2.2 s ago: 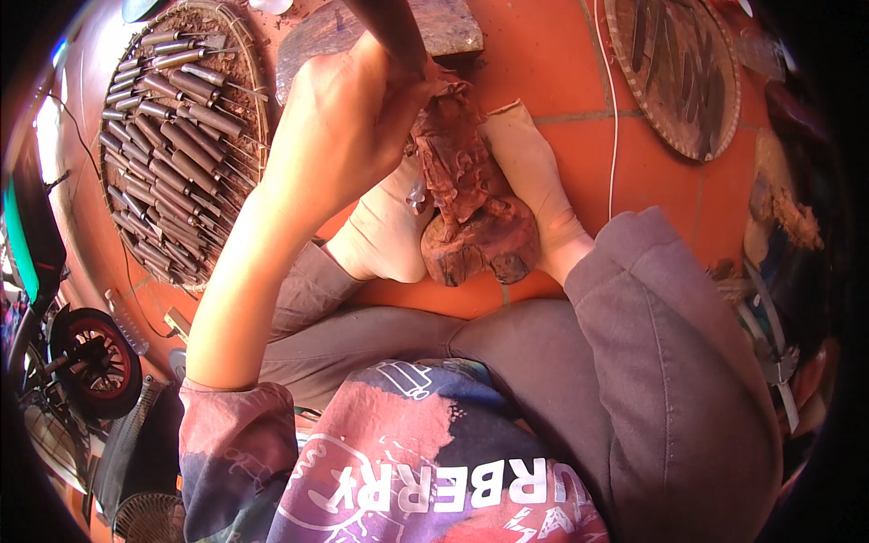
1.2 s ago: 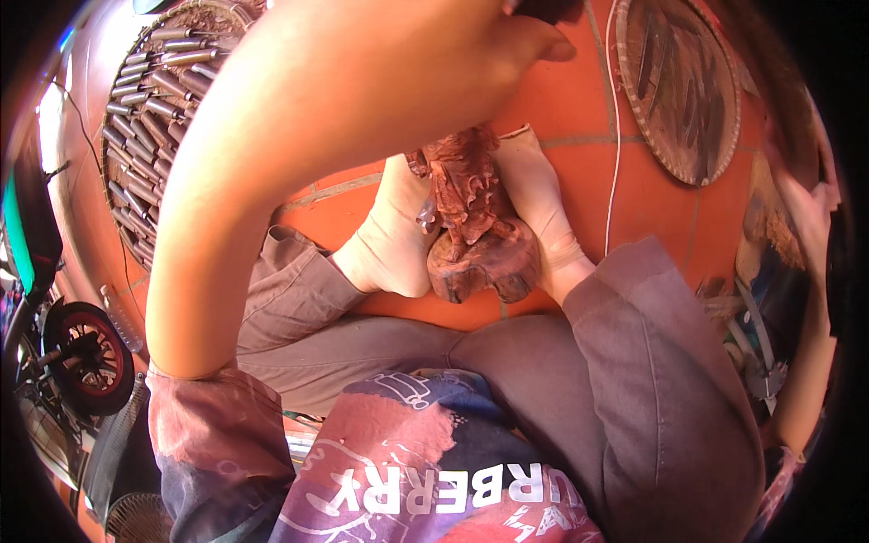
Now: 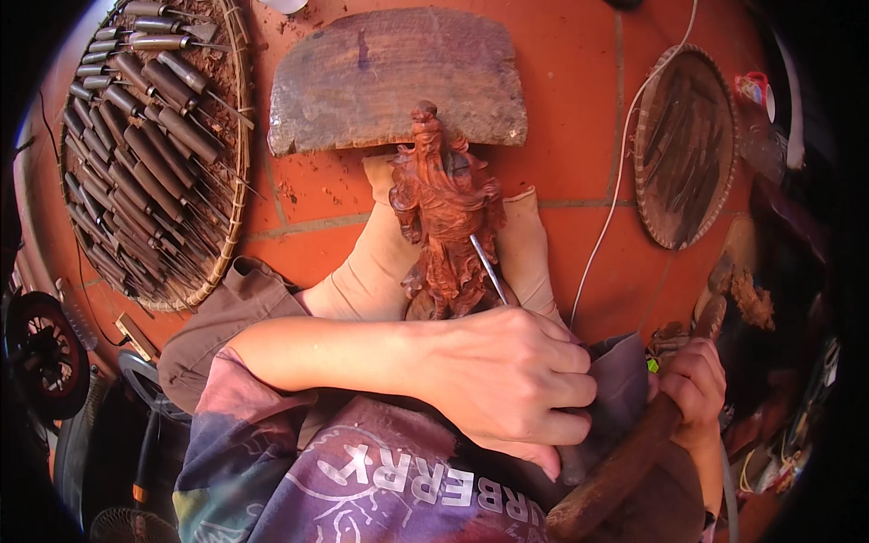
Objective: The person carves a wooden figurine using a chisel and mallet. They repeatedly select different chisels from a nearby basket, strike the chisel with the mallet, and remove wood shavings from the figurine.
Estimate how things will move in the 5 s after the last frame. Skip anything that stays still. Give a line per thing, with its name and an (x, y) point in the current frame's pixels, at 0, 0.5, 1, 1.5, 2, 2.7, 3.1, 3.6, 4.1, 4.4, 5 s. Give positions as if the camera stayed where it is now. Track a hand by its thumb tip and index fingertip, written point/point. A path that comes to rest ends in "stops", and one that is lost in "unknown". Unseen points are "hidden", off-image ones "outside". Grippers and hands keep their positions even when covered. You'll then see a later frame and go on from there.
wooden-handled carving chisel: (540, 373) (521, 356) (529, 365) (532, 368) (535, 361) (458, 388) (257, 331) (291, 292) (315, 288) (323, 282) (506, 133)
wooden club mallet: (635, 451) (641, 444) (643, 442) (678, 455) (667, 436) (657, 348) (663, 296) (641, 307) (639, 305) (638, 303) (676, 256)
left hand: (544, 468)/(549, 414) (533, 468)/(523, 400) (529, 485)/(533, 396) (536, 498)/(539, 404) (545, 482)/(542, 395) (449, 425)/(447, 380) (360, 349)/(341, 325) (399, 247)/(359, 240) (417, 235)/(386, 230) (423, 233)/(398, 230) (474, 183)/(464, 171)
right hand: (648, 382)/(664, 383) (649, 377)/(668, 381) (649, 378)/(669, 379) (665, 382)/(698, 399) (671, 363)/(697, 374) (635, 357)/(659, 321) (641, 326)/(650, 291) (626, 338)/(644, 307) (627, 342)/(643, 295) (626, 340)/(643, 294) (668, 327)/(696, 264)

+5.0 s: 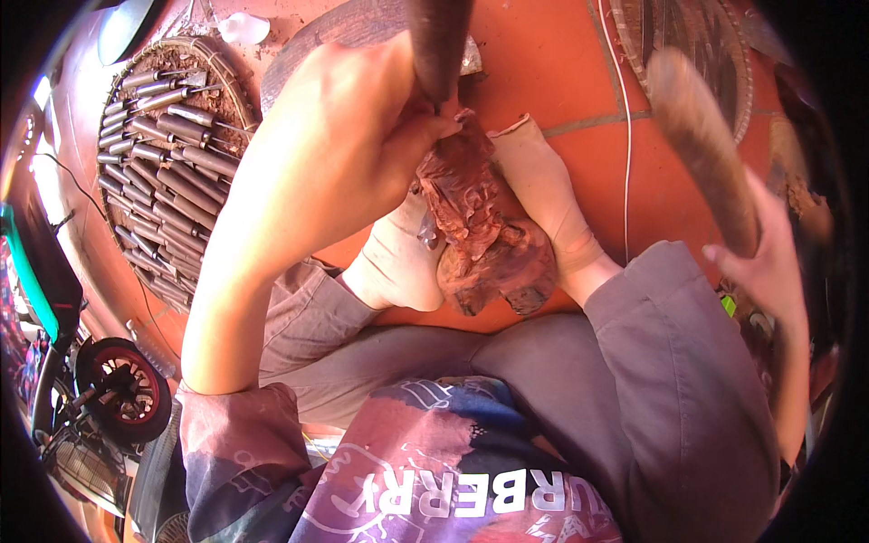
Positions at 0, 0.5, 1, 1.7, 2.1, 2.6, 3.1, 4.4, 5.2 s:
wooden-handled carving chisel: (439, 57) (201, 176) (265, 116) (327, 62) (363, 67) (435, 50) (453, 40) (571, 306) (541, 282)
wooden club mallet: (709, 156) (728, 159) (691, 231) (690, 231) (685, 206) (760, 169) hidden (711, 389) (707, 384)
left hand: (432, 113)/(410, 102) (260, 250)/(244, 210) (381, 131)/(358, 120) (414, 127)/(397, 114) (411, 135)/(402, 123) (438, 116)/(421, 97) (441, 120)/(428, 95) (607, 412)/(639, 346) (570, 420)/(551, 334)
right hand: (722, 241)/(732, 161) (718, 246)/(725, 193) (534, 194)/(533, 176) (497, 161)/(504, 165) (570, 180)/(570, 176) (718, 168)/(714, 132) unknown

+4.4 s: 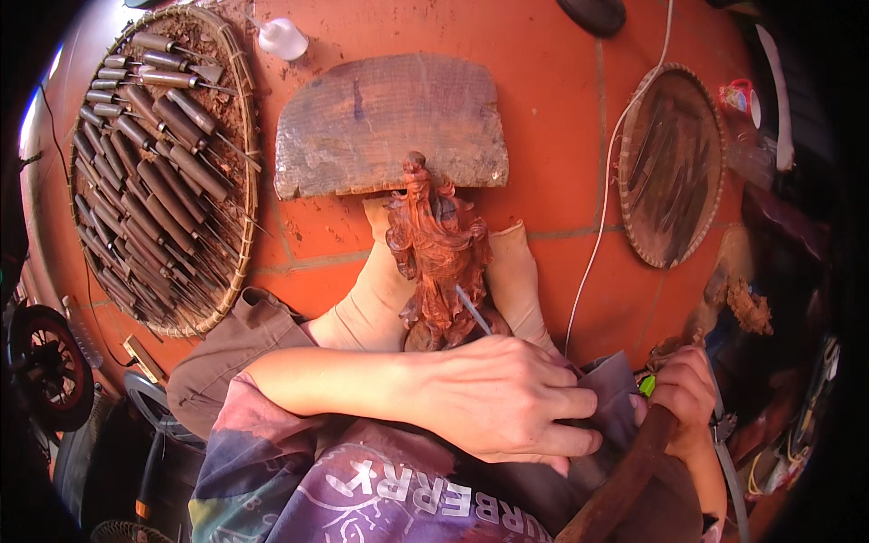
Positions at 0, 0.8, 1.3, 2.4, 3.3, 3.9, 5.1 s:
wooden-handled carving chisel: (536, 400) (516, 381) (513, 384) (537, 377) (550, 377) (536, 378) (576, 395)
wooden club mallet: (635, 459) (633, 456) (635, 452) (669, 440) (663, 435) hidden (686, 438)
left hand: (558, 478)/(586, 434) (532, 483)/(521, 422) (529, 487)/(522, 427) (560, 469)/(545, 404) (580, 460)/(569, 396) (555, 463)/(544, 403) (617, 470)/(625, 416)
right hand: (634, 400)/(655, 398) (624, 407)/(644, 398) (623, 407)/(644, 399) (648, 364)/(678, 370) (652, 354)/(674, 359) unknown

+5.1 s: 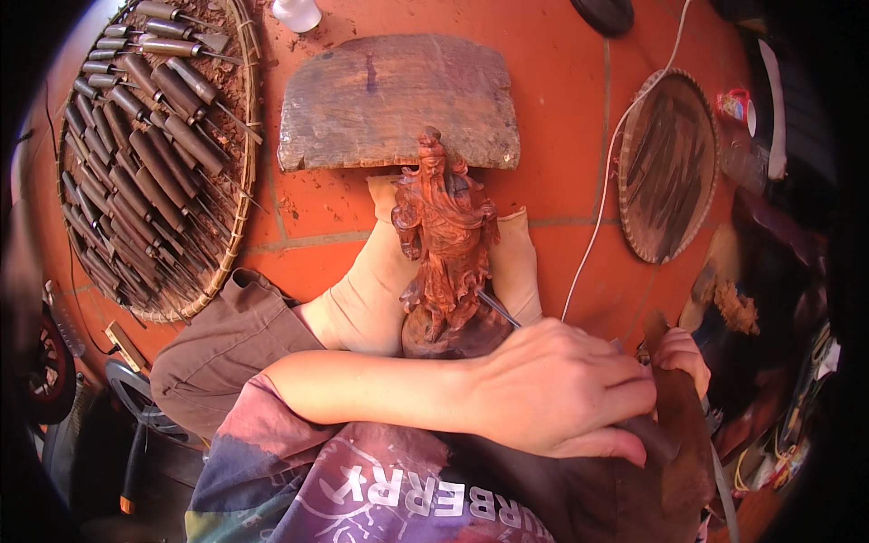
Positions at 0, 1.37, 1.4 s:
wooden-handled carving chisel: (584, 380) (559, 322) (559, 321)
wooden club mallet: (680, 428) (680, 392) (680, 393)
left hand: (625, 454)/(632, 399) (591, 404)/(580, 363) (590, 402)/(580, 361)
right hand: (624, 367)/(649, 361) (615, 385)/(633, 364) (615, 384)/(633, 365)

